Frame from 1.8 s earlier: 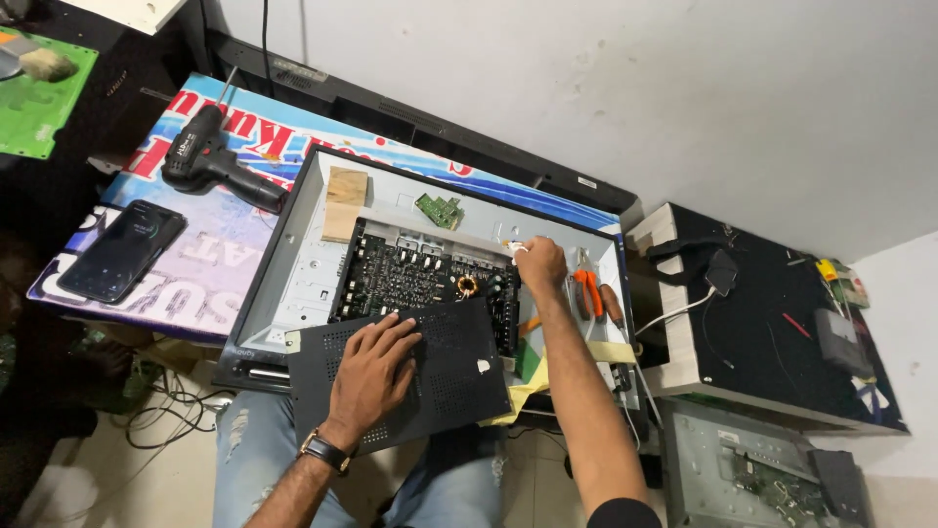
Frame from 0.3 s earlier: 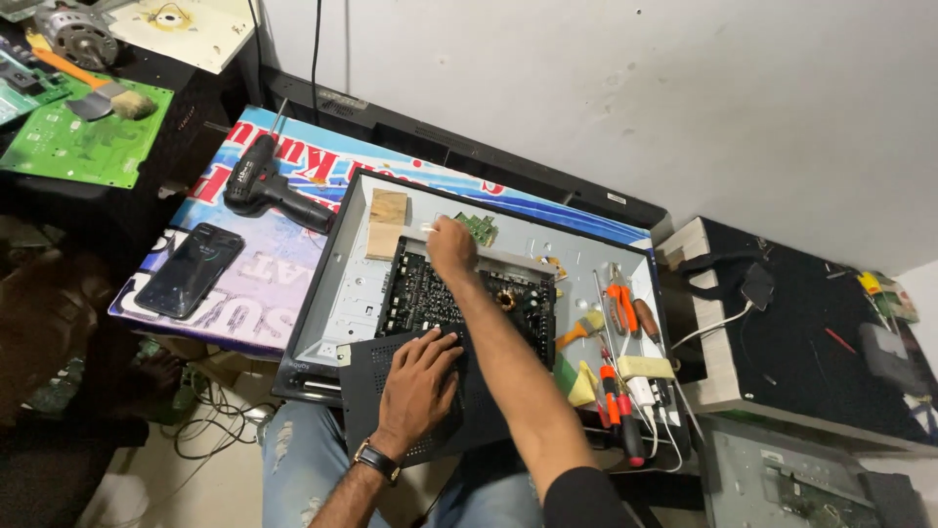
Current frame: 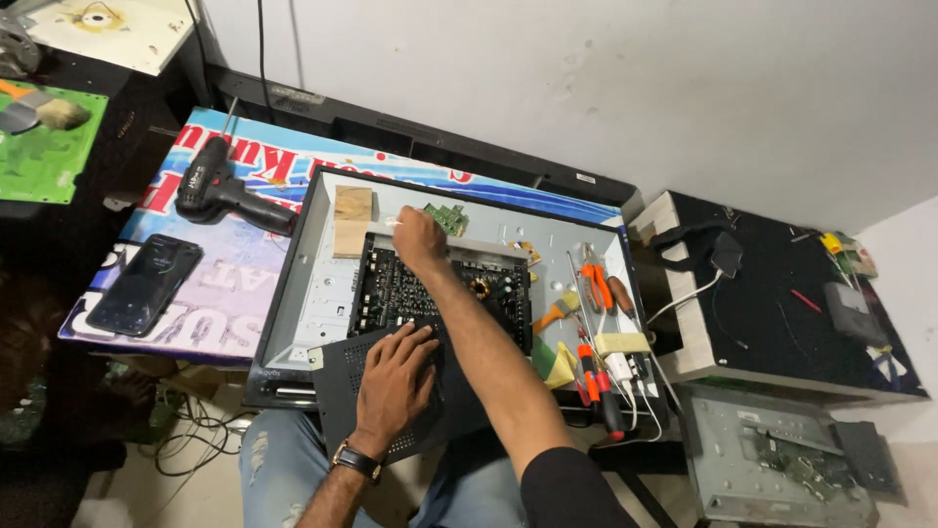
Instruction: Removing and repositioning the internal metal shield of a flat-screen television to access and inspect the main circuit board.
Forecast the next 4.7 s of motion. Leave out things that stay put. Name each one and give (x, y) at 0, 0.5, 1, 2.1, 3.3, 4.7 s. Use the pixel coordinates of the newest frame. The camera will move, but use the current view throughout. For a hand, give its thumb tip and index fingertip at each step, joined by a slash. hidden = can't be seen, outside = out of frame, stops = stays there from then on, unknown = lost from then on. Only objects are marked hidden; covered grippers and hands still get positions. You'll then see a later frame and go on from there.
crumpled white tissue: (393, 223) (511, 239) (371, 213) (444, 226) (546, 259) (459, 367)
right hand: (408, 224)/(400, 234) (518, 247)/(517, 245) (386, 220)/(378, 229) (454, 234)/(448, 238) (556, 257)/(552, 259) (455, 373)/(455, 357)

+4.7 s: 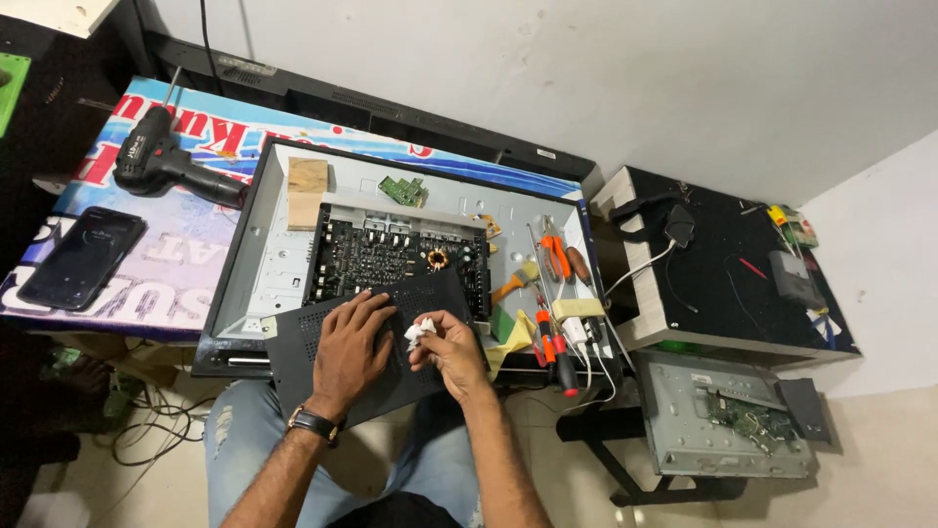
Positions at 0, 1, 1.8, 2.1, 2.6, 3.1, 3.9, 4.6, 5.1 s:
crumpled white tissue: (419, 331) (397, 325) (400, 328) (396, 325) (396, 329) (409, 302) (440, 207) (311, 195) (447, 205)
right hand: (415, 337)/(415, 322) (401, 327)/(398, 314) (403, 321)/(405, 314) (389, 336)/(393, 318) (390, 342)/(390, 316) (407, 307)/(407, 297) (436, 208)/(438, 208) (304, 199)/(309, 193) (445, 208)/(448, 209)

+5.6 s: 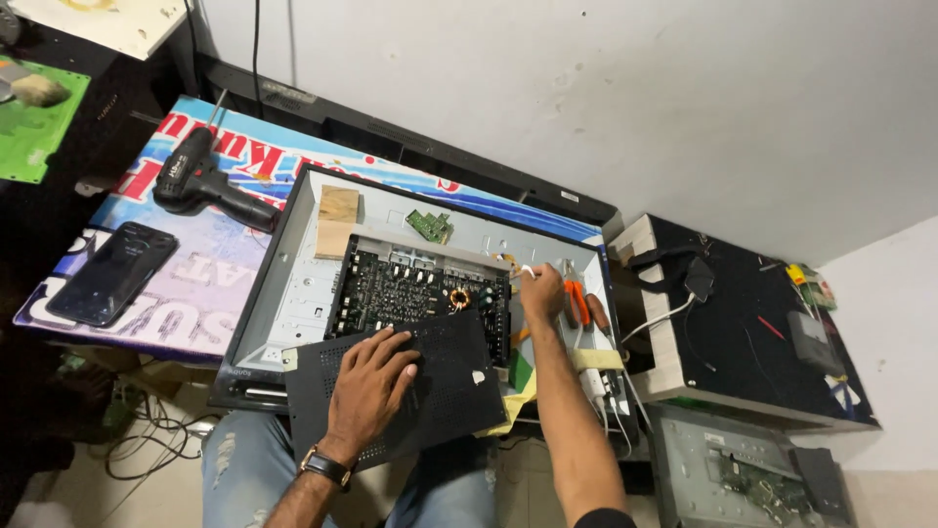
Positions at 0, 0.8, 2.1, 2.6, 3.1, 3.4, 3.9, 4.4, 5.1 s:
crumpled white tissue: (526, 271) (390, 229) (466, 356) (446, 368) (446, 365) (424, 367) (448, 334) (331, 364) (470, 421)
left hand: (415, 367)/(418, 354) (414, 370)/(417, 359) (416, 380)/(420, 361) (351, 384)/(364, 374) (319, 431)/(294, 418) (322, 429)/(327, 427) (315, 435)/(324, 420) (313, 434)/(319, 420) (314, 432)/(315, 422)
right hand: (526, 272)/(526, 274) (400, 230)/(394, 235) (469, 360)/(470, 354) (445, 372)/(451, 366) (443, 370)/(449, 364) (421, 373)/(426, 368) (446, 332)/(449, 332) (329, 368)/(332, 361) (466, 430)/(472, 423)

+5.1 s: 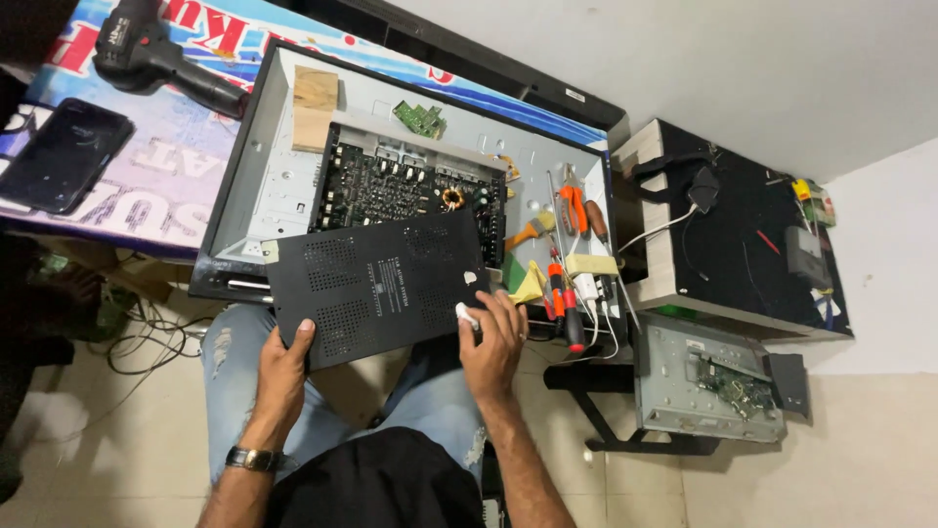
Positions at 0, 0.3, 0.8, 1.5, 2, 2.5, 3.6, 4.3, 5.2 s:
crumpled white tissue: (465, 312) (455, 311) (436, 280) (387, 331) (417, 284) (449, 242) (365, 313) (351, 288) (330, 333)
left hand: (307, 317)/(307, 310) (309, 315)/(312, 316) (310, 315)/(313, 312) (305, 317)/(309, 314) (308, 315)/(310, 307) (307, 317)/(311, 310) (306, 323)/(318, 316) (305, 325)/(315, 316) (282, 323)/(303, 312)
right hand: (460, 320)/(466, 314) (451, 318)/(459, 314) (432, 287)/(439, 282) (384, 337)/(388, 332) (414, 291)/(417, 285) (446, 250)/(452, 242) (364, 316)/(365, 310) (353, 293)/(352, 284) (330, 337)/(329, 335)

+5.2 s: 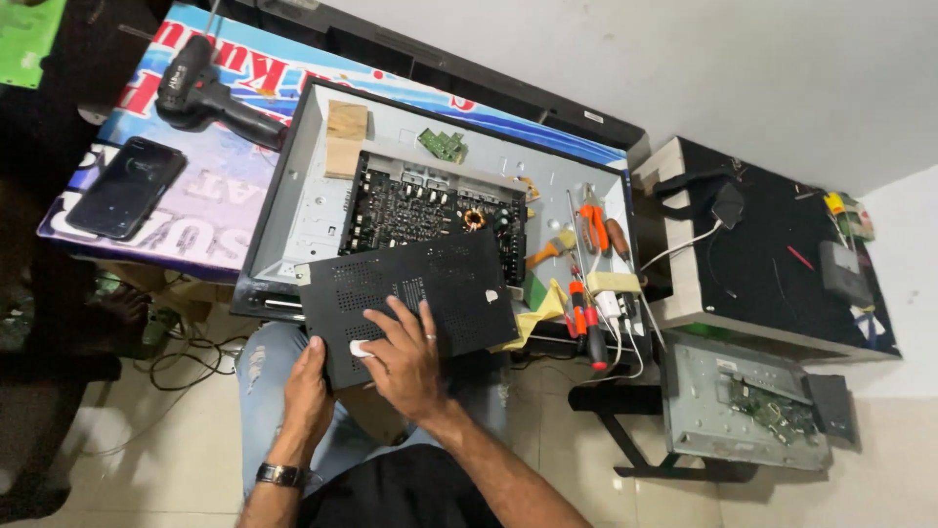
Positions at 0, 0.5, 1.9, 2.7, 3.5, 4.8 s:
crumpled white tissue: (361, 348) (455, 308) (445, 264) (491, 246) (491, 250) (421, 269)
right hand: (360, 352)/(359, 350) (450, 311)/(453, 309) (440, 263)/(443, 260) (486, 247)/(492, 244) (488, 251)/(491, 247) (423, 275)/(423, 270)

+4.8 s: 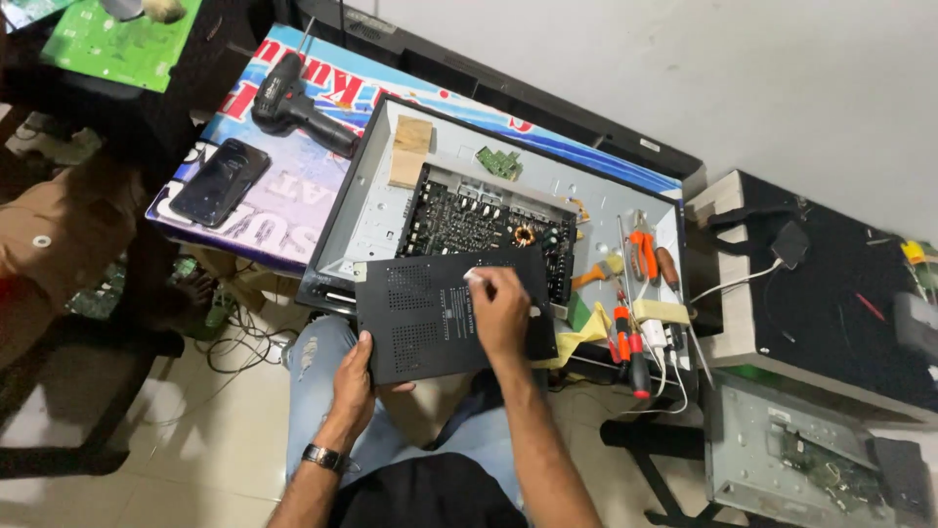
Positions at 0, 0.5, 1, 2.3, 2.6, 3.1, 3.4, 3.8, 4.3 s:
crumpled white tissue: (472, 276) (375, 378) (375, 300) (377, 290) (376, 369) (540, 342) (500, 359) (530, 275) (487, 389)
left hand: (363, 332)/(387, 333) (363, 334)/(387, 343) (348, 332)/(393, 334) (334, 338)/(393, 332) (350, 338)/(381, 336) (373, 340)/(393, 334) stops
right hand: (474, 281)/(474, 277) (374, 378)/(371, 378) (381, 302)/(374, 299) (387, 291)/(374, 289) (390, 374)/(378, 374) (548, 349)/(541, 343) (505, 364)/(499, 360) (535, 275)/(534, 273) (497, 390)/(489, 392)

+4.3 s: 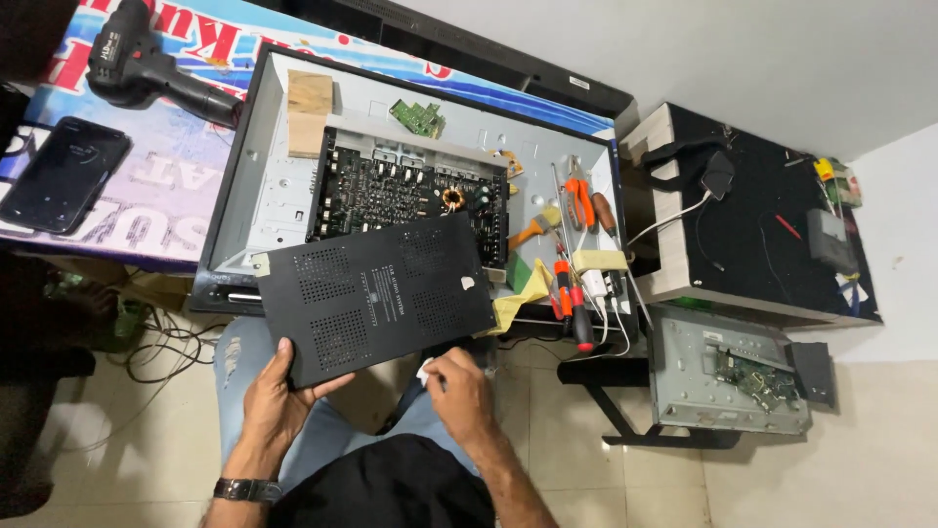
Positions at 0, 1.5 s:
crumpled white tissue: (425, 373) (352, 458)
right hand: (436, 372)/(428, 375) (348, 464)/(345, 458)

